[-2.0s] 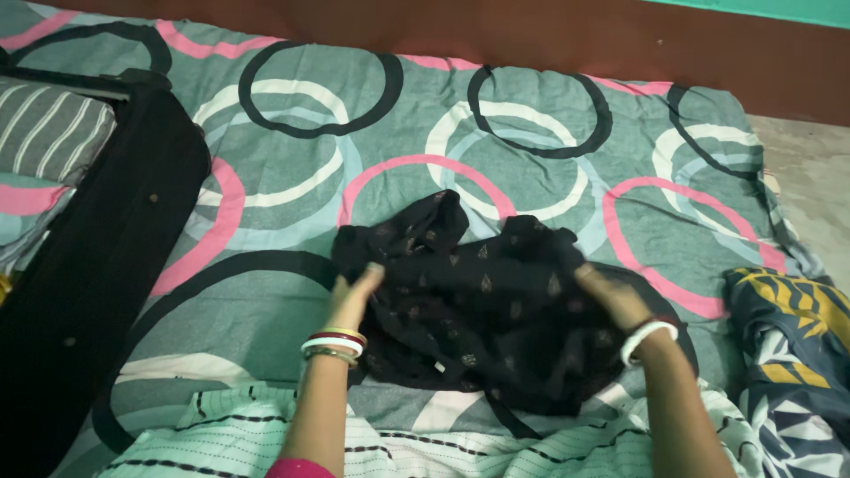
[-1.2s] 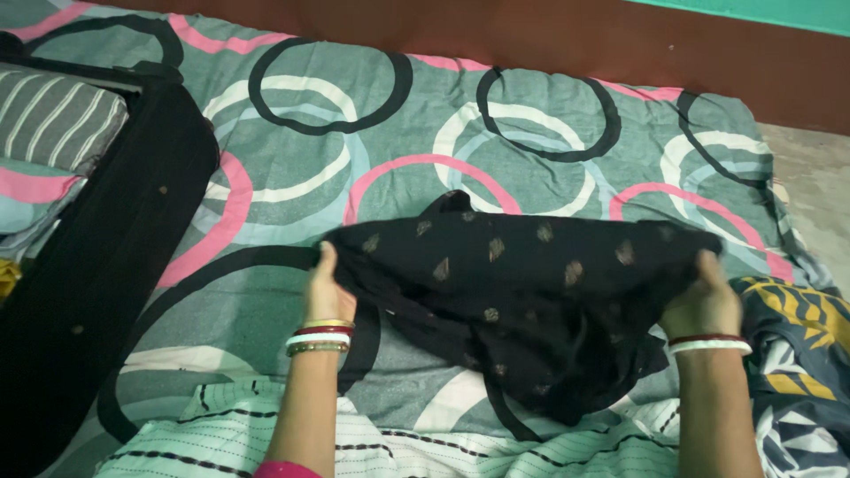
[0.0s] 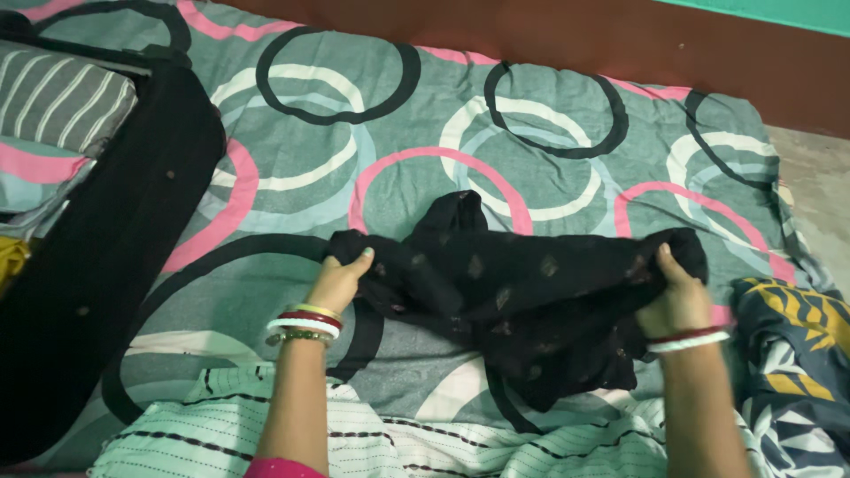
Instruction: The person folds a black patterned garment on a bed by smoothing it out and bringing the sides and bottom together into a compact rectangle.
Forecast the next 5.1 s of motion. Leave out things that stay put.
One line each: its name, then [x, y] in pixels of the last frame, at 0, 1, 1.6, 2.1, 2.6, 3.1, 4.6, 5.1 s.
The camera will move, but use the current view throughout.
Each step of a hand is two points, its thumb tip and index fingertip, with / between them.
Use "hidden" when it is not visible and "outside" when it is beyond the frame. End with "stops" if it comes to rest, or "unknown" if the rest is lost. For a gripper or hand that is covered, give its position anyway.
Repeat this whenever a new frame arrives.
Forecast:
black patterned garment: [521, 292] [549, 232] [604, 182] [560, 204] [496, 296] [498, 294] [508, 292] [508, 300]
left hand: [370, 247]/[363, 254] [467, 204]/[456, 169] [557, 24]/[544, 8] [364, 34]/[374, 7] [434, 278]/[436, 271] [380, 255]/[365, 253] [305, 215]/[305, 208] [362, 233]/[369, 233]
right hand: [644, 252]/[628, 248] [637, 245]/[627, 205] [745, 132]/[737, 116] [764, 142]/[757, 131] [546, 327]/[554, 319] [617, 287]/[616, 289] [721, 276]/[707, 270] [661, 279]/[656, 269]

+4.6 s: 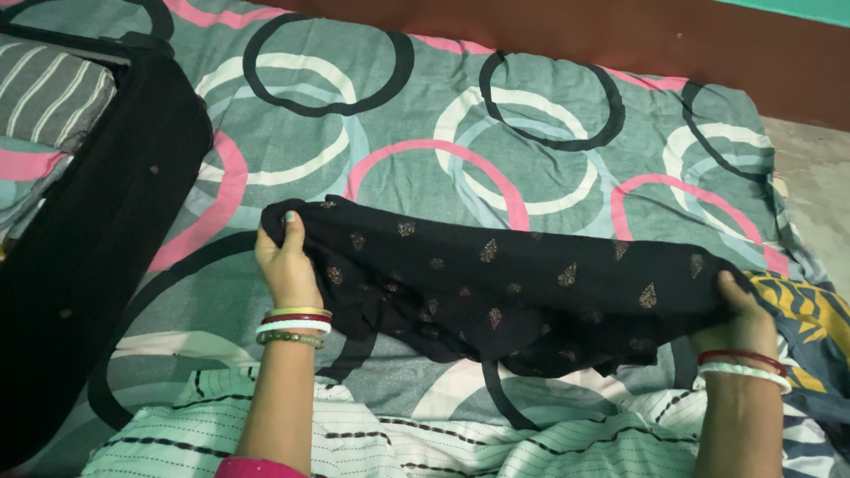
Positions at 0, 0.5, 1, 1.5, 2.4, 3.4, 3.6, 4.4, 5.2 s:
black patterned garment: [505, 292] [505, 299] [488, 295] [488, 300] [449, 285] [427, 293] [485, 239] [462, 258] [491, 307]
left hand: [293, 214]/[294, 206] [353, 233]/[360, 232] [501, 329]/[475, 299] [478, 353]/[474, 317] [376, 247]/[365, 226] [334, 222]/[337, 224] [270, 211]/[290, 194] [268, 219]/[275, 218] [206, 307]/[202, 223]
right hand: [721, 274]/[706, 268] [660, 277]/[654, 267] [449, 408]/[434, 362] [460, 432]/[444, 378] [509, 343]/[502, 319] [502, 302]/[508, 296] [684, 265]/[706, 254] [564, 300]/[562, 284] [782, 284]/[797, 267]

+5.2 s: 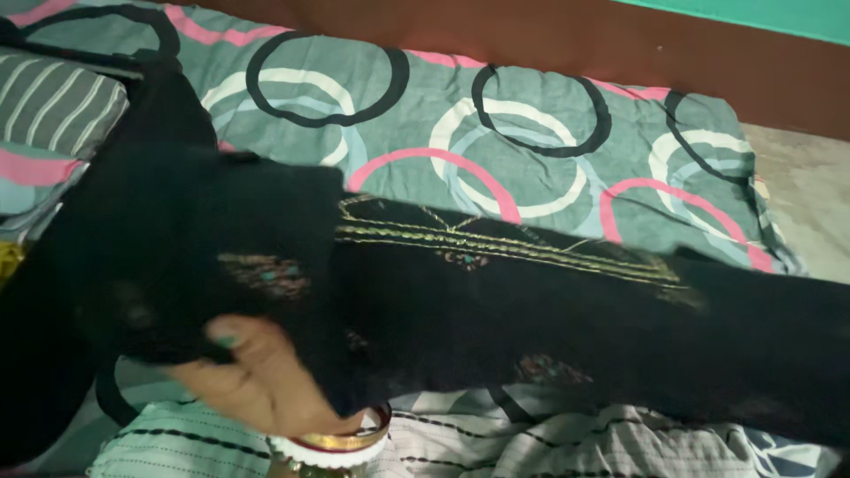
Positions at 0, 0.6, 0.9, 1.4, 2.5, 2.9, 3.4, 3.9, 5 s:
black patterned garment: [491, 305] [493, 254] [497, 247] [484, 256] [513, 267] [514, 267] [500, 254] [517, 273] [533, 287]
left hand: [223, 299]/[217, 221] [416, 153]/[381, 139] [404, 241]/[362, 219] [398, 309]/[412, 306] [496, 333]/[485, 285] [473, 381]/[486, 307] [473, 329]/[474, 323] [476, 360]/[475, 345] [329, 278]/[327, 257]
right hand: [772, 284]/[787, 267] [621, 201]/[653, 176] [597, 297]/[645, 264] [639, 288]/[645, 283] [757, 274]/[778, 272] [662, 305]/[691, 299] [661, 334]/[703, 330] [683, 266]/[732, 271] [439, 292]/[438, 280]

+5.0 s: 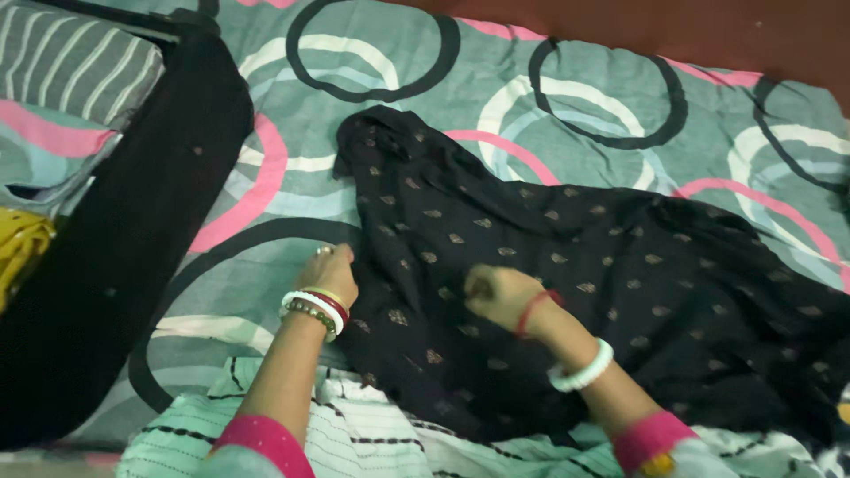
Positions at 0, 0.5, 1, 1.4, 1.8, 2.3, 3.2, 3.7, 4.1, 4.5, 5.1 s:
black patterned garment: [578, 305] [564, 291] [546, 278] [542, 274] [535, 269] [532, 269] [506, 263] [510, 263] [519, 272] [541, 288] [541, 285]
left hand: [355, 279]/[355, 256] [378, 305]/[373, 273] [379, 273]/[368, 254] [342, 284]/[334, 271] [350, 318]/[326, 308] [350, 279]/[346, 288] [332, 281]/[324, 270] [316, 291]/[314, 276] [322, 279]/[312, 284] [331, 288]/[327, 284] [355, 276]/[357, 262]
right hand: [471, 304]/[471, 289] [371, 186]/[383, 161] [379, 165]/[384, 159] [378, 179]/[374, 175] [365, 165]/[366, 130] [368, 157]/[372, 125] [389, 142]/[401, 114] [416, 112]/[418, 102] [354, 245]/[374, 246] [383, 264]/[386, 257] [364, 357]/[376, 308]

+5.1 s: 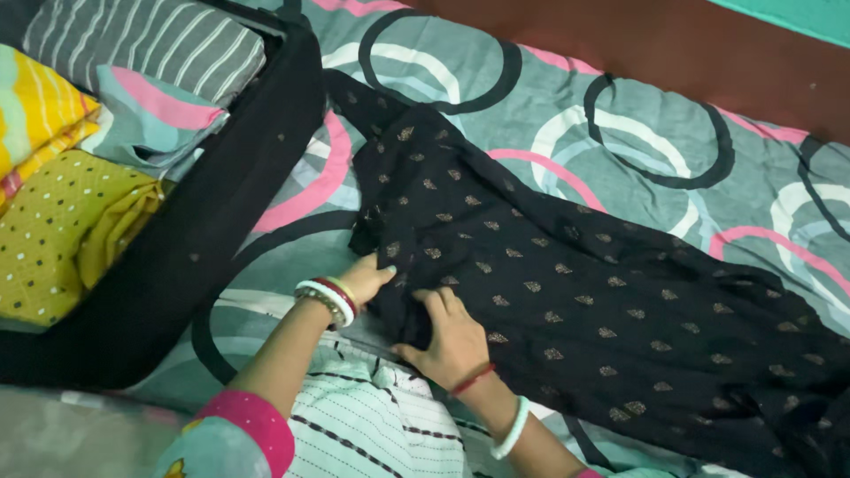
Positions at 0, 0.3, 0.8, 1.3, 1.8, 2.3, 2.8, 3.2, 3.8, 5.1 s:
black patterned garment: [578, 299] [581, 305] [584, 307] [579, 307] [581, 304] [581, 298] [583, 299] [587, 299] [541, 260] [570, 289]
left hand: [395, 270]/[397, 257] [399, 288]/[390, 286] [417, 303]/[407, 260] [387, 258]/[377, 267] [425, 304]/[430, 245] [353, 234]/[361, 228] [445, 366]/[438, 299] [451, 339]/[460, 324] [364, 284]/[373, 271] [392, 309]/[401, 302]
right hand: [402, 345]/[419, 299] [435, 298]/[431, 289] [440, 287]/[432, 292] [440, 318]/[434, 283] [454, 299]/[443, 282] [422, 328]/[420, 327] [431, 343]/[430, 330] [448, 359]/[447, 328] [697, 352]/[685, 329] outside

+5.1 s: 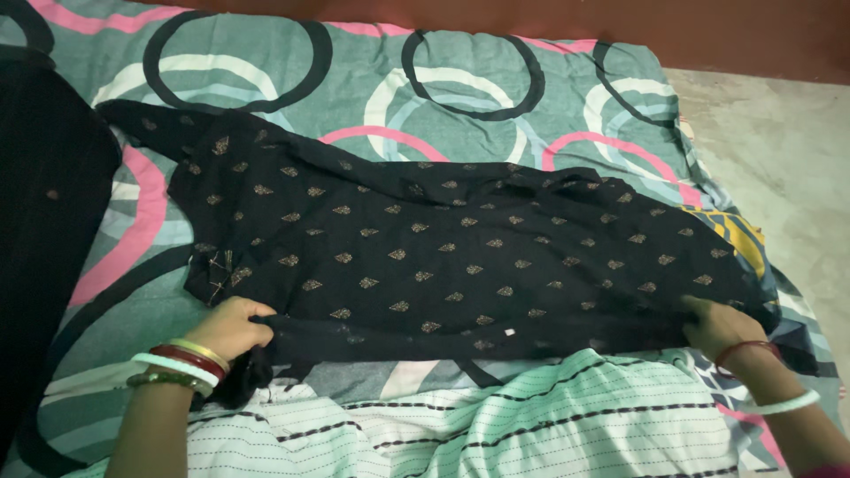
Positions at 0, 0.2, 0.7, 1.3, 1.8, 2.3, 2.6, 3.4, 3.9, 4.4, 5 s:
black patterned garment: [438, 259] [438, 252] [438, 253] [432, 247] [431, 244] [432, 243] [436, 243] [444, 248] [447, 246] stops
left hand: [268, 337]/[279, 326] [256, 333]/[264, 320] [264, 284]/[260, 274] [273, 252]/[265, 247] [277, 254]/[269, 247] [304, 258]/[295, 239] [306, 263]/[302, 244] [297, 251]/[292, 243] [242, 283]/[224, 262] [334, 245]/[315, 241] [307, 313]/[295, 271]
right hand: [692, 327]/[685, 305] [714, 318]/[697, 304] [714, 291]/[713, 280] [704, 257]/[713, 249] [661, 242]/[686, 224] [472, 273]/[477, 238] [449, 294]/[453, 248] [444, 263]/[448, 237] [435, 264]/[438, 234] [406, 255]/[406, 252] [398, 280]/[397, 270]

